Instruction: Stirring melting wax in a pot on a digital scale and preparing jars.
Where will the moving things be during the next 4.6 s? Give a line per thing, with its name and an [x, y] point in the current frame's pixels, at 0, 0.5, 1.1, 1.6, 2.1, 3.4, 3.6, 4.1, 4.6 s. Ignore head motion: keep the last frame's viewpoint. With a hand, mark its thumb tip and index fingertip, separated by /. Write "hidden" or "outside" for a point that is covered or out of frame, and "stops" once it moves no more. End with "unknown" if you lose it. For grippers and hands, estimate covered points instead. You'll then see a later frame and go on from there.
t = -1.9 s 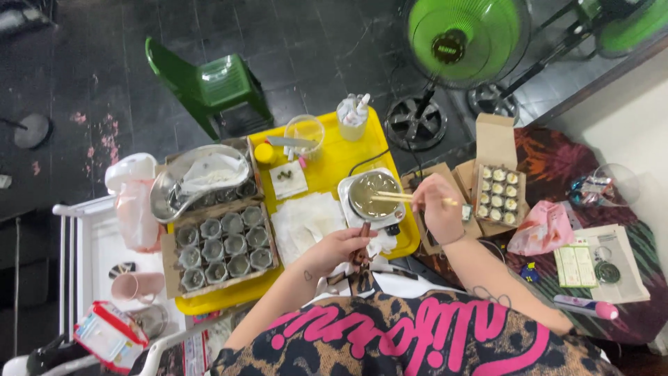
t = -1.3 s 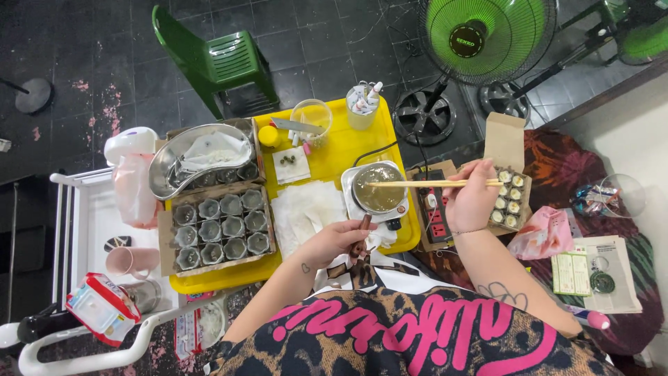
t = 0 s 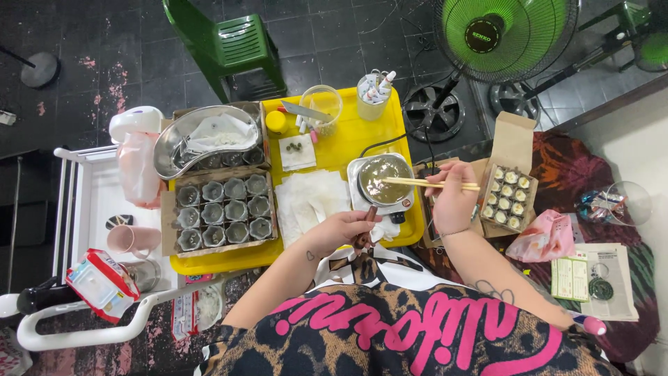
pair of wooden chopsticks: [430, 184] [435, 182] [443, 182] [445, 186] [452, 190] [472, 213] [484, 211] [490, 214] [489, 205]
left hand: [372, 224]/[382, 222] [370, 225]/[381, 221] [370, 223]/[381, 220] [376, 221]/[386, 220] [380, 222]/[389, 221] [402, 228]/[410, 229] [403, 225]/[409, 230] [390, 228]/[397, 229] [378, 225]/[388, 226]
right hand: [457, 164]/[441, 168] [486, 163]/[469, 169] [485, 162]/[467, 167] [487, 165]/[472, 169] [494, 173]/[478, 175] [507, 217]/[497, 211] [526, 218]/[513, 210] [507, 203]/[492, 205] [543, 200]/[531, 197]

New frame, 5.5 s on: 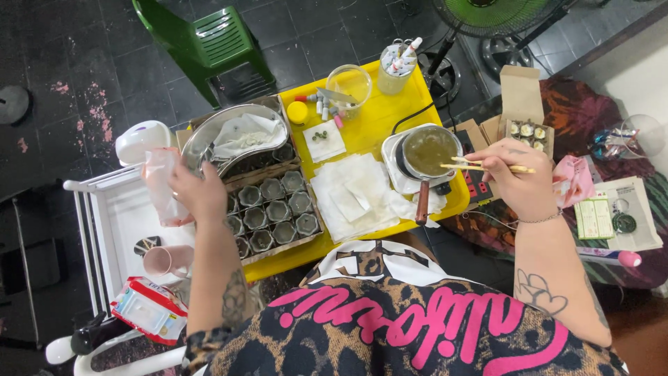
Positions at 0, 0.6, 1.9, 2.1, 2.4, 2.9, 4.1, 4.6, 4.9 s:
pair of wooden chopsticks: [486, 165] [486, 170] [458, 172] [449, 172] [437, 176] [445, 160] [474, 155] [473, 157] [478, 155]
kidney-shaped steel tray with paper liner: [233, 138] [234, 141] [325, 212] [326, 212] [325, 210] [331, 210] stops
left hand: [209, 164]/[186, 156] [191, 165]/[184, 162] [318, 245]/[310, 245] [324, 242]/[317, 243] [324, 241]/[318, 244] [328, 244]/[318, 244] [324, 238]/[300, 229] stops
right hand: [483, 156]/[473, 157] [487, 161]/[475, 161] [454, 166]/[441, 165] [437, 173]/[427, 169] [434, 176]/[422, 176] [477, 131]/[466, 132] [537, 134]/[521, 131] [534, 136]/[520, 134] [539, 133]/[524, 130]

